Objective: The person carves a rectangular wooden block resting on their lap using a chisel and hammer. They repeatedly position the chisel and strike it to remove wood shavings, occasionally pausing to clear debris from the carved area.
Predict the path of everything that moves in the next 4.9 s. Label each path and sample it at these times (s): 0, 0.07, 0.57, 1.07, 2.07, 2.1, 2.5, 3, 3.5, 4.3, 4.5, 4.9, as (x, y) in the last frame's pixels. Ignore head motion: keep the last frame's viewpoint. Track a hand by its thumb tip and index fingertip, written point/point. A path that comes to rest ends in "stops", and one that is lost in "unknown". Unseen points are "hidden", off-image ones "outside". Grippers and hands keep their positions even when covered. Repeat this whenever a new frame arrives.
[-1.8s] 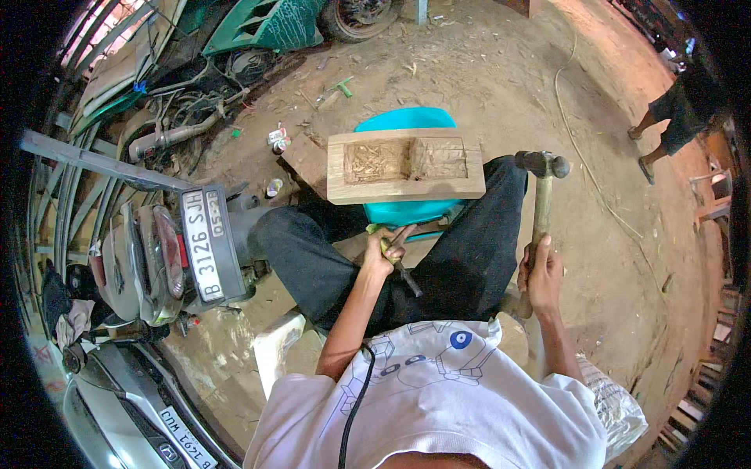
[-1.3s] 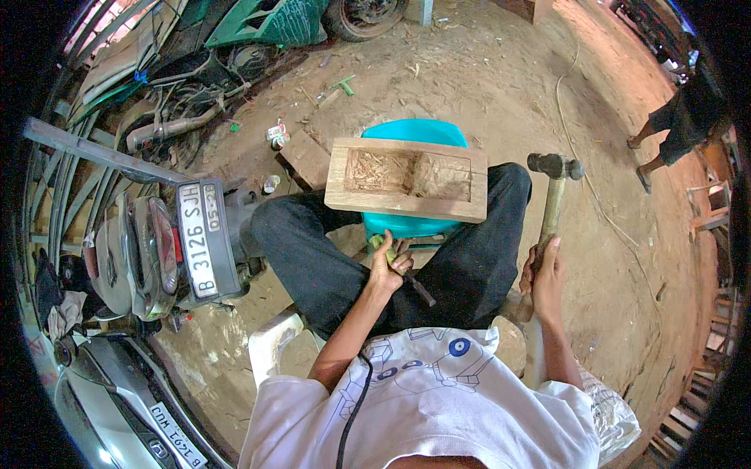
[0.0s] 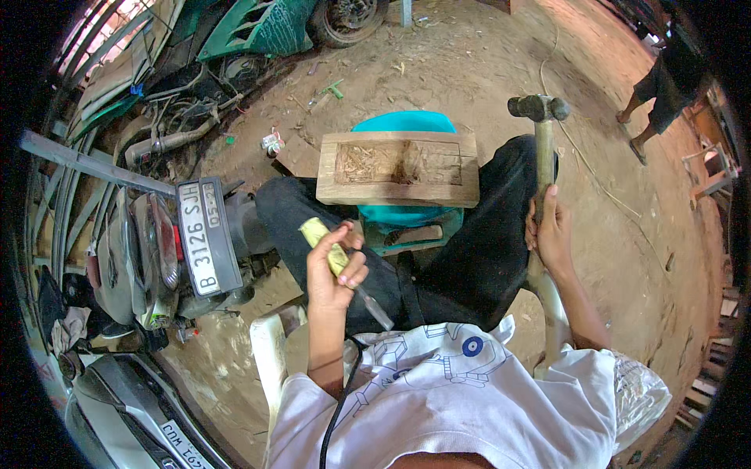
ball-peen hammer with wooden handle: (544, 166) (545, 167) (551, 167) (531, 165) (529, 172) (529, 173) (534, 170) (540, 168) (570, 177) (574, 204) (647, 224) (631, 224)
chisel with yellow-green handle: (343, 267) (330, 260) (318, 186) (325, 194) (315, 200) (313, 194) (392, 143) (418, 145) (471, 188) (456, 171) (471, 171) (472, 171)
left hand: (339, 229)/(349, 227) (333, 222)/(337, 218) (338, 182)/(319, 193) (351, 195)/(323, 203) (343, 191)/(317, 196) (341, 184)/(315, 190) (383, 102)/(394, 137) (442, 126)/(428, 145) (496, 203)/(490, 188) (493, 172)/(482, 163) (500, 177)/(487, 167) (502, 175)/(487, 167)
right hand: (551, 186)/(535, 217) (553, 187)/(533, 218) (558, 186)/(535, 218) (543, 185)/(526, 223) (537, 202)/(525, 238) (537, 203)/(525, 239) (540, 198)/(526, 234) (546, 197)/(531, 232) (577, 216)/(548, 244) (570, 255)/(558, 271) (631, 270)/(601, 256) (611, 264)/(578, 267)

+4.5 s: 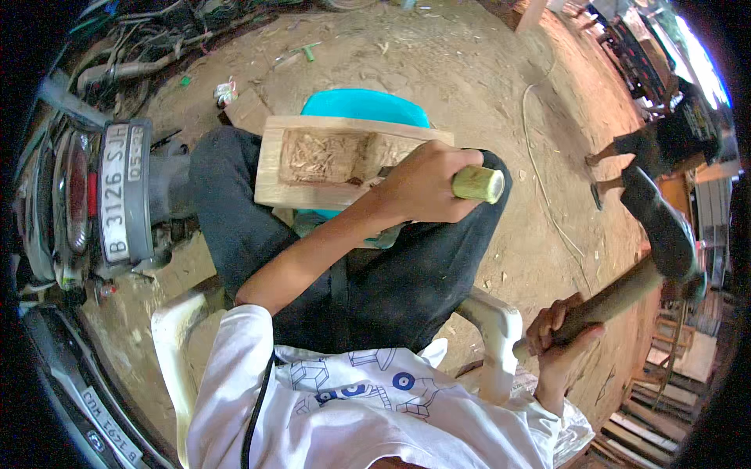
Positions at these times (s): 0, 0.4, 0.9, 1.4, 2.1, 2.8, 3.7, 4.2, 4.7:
ball-peen hammer with wooden handle: (624, 290) (611, 288) (583, 256) (652, 322) (656, 339) (657, 334) (573, 251) (579, 228) (565, 227)
chisel with yellow-green handle: (444, 179) (445, 180) (444, 175) (442, 172) (443, 163) (444, 163) (441, 164) (439, 158) (440, 155)
left hand: (477, 195)/(465, 180) (480, 194)/(466, 180) (478, 193)/(463, 182) (478, 186)/(464, 174) (478, 177)/(464, 166) (476, 177)/(465, 163) (477, 177)/(468, 167) (477, 172)/(463, 157) (476, 170)/(463, 156)
right hand: (597, 332)/(565, 308) (580, 324)/(539, 315) (571, 307)/(534, 313) (602, 332)/(576, 319) (640, 357)/(602, 338) (639, 370)/(600, 334) (531, 296)/(524, 303) (608, 287)/(572, 281) (549, 282)/(537, 287)

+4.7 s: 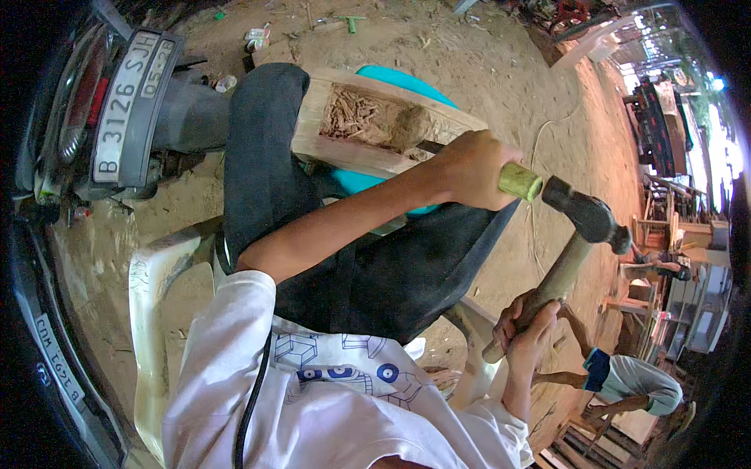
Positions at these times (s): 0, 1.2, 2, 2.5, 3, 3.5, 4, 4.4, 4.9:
ball-peen hammer with wooden handle: (567, 265) (604, 293) (531, 237) (547, 248) (559, 228) (592, 261) (612, 334) (607, 307) (540, 248)
chisel with yellow-green handle: (483, 168) (481, 167) (479, 165) (474, 158) (469, 146) (462, 149) (473, 156) stops
left hand: (512, 192)/(504, 175) (504, 190)/(497, 173) (504, 177)/(494, 169) (497, 172)/(483, 162) (493, 162)/(487, 152) (481, 161)/(474, 157) (496, 173)/(485, 162) stops
right hand: (542, 309)/(526, 311) (582, 334)/(554, 327) (524, 283)/(495, 303) (543, 291)/(511, 312) (557, 288)/(526, 301) (577, 310)/(533, 310) (573, 313)/(535, 319) (580, 318)/(537, 325) (526, 283)/(499, 298)

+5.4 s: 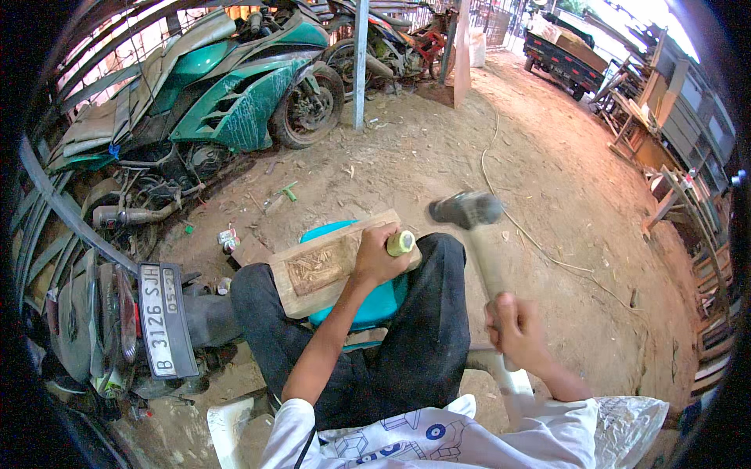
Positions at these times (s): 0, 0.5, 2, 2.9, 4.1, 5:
ball-peen hammer with wooden handle: (487, 258) (569, 262) (569, 249) (567, 248) (555, 311) (508, 281)
chisel with yellow-green handle: (388, 247) (395, 249) (401, 242) (405, 239) (397, 262) (396, 257)
left hand: (410, 244)/(402, 243) (419, 248)/(408, 241) (427, 240)/(414, 231) (427, 242)/(413, 231) (420, 264)/(408, 257) (422, 264)/(408, 252)
right hand: (501, 297)/(490, 329) (532, 297)/(510, 332) (567, 283)/(539, 296) (541, 288)/(511, 308) (538, 343)/(503, 350) (521, 318)/(505, 334)

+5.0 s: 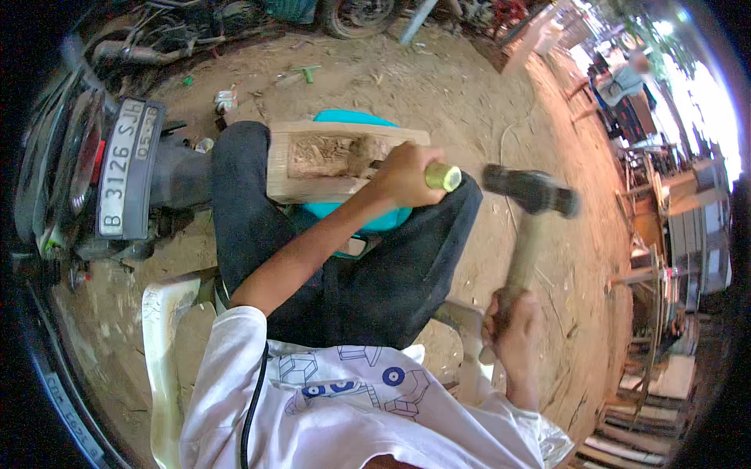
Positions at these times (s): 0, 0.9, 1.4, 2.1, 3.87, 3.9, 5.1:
ball-peen hammer with wooden handle: (524, 249) (619, 300) (520, 257) (457, 254) (458, 260) stops
chisel with yellow-green handle: (418, 171) (429, 171) (429, 173) (336, 86) (338, 163) stops
left hand: (442, 190)/(433, 171) (451, 189)/(442, 171) (451, 192)/(443, 171) (376, 66)/(361, 80) (373, 163)/(354, 156) (372, 163)/(354, 156) (366, 166)/(359, 153)
right hand: (525, 291)/(496, 300) (592, 333)/(554, 308) (521, 286)/(493, 291) (446, 279)/(459, 300) stops

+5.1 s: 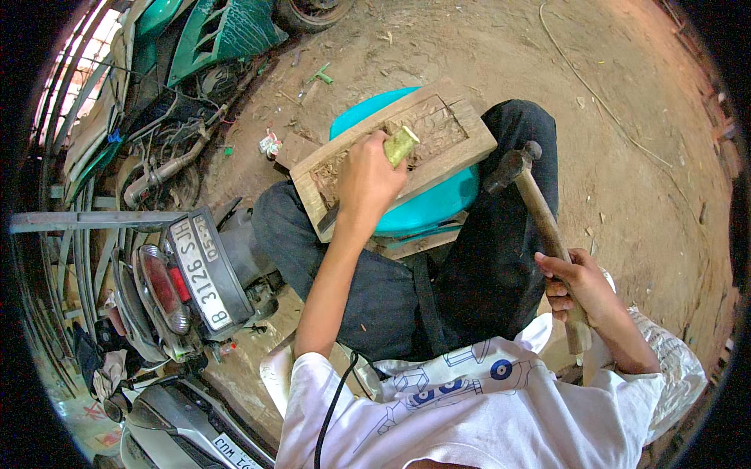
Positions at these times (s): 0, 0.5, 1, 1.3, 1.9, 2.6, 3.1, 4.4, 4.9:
ball-peen hammer with wooden handle: (543, 223) (541, 221) (541, 222) (542, 222) (544, 228) (569, 205) hidden (643, 151) (731, 221)
chisel with yellow-green handle: (373, 174) (314, 133) (364, 127) (375, 125) (472, 162) (467, 137) (453, 127) (458, 130) (460, 122)
left hand: (399, 157)/(386, 147) (342, 90)/(341, 111) (393, 98)/(379, 125) (413, 103)/(397, 118) (510, 173)/(502, 157) (507, 137)/(492, 129) (489, 123)/(481, 107) (492, 122)/(479, 119) (487, 110)/(477, 108)
right hand: (539, 256)/(559, 272) (539, 258)/(558, 273) (538, 258)/(556, 273) (539, 257)/(557, 274) (540, 256)/(558, 273) (578, 231)/(576, 272) unknown

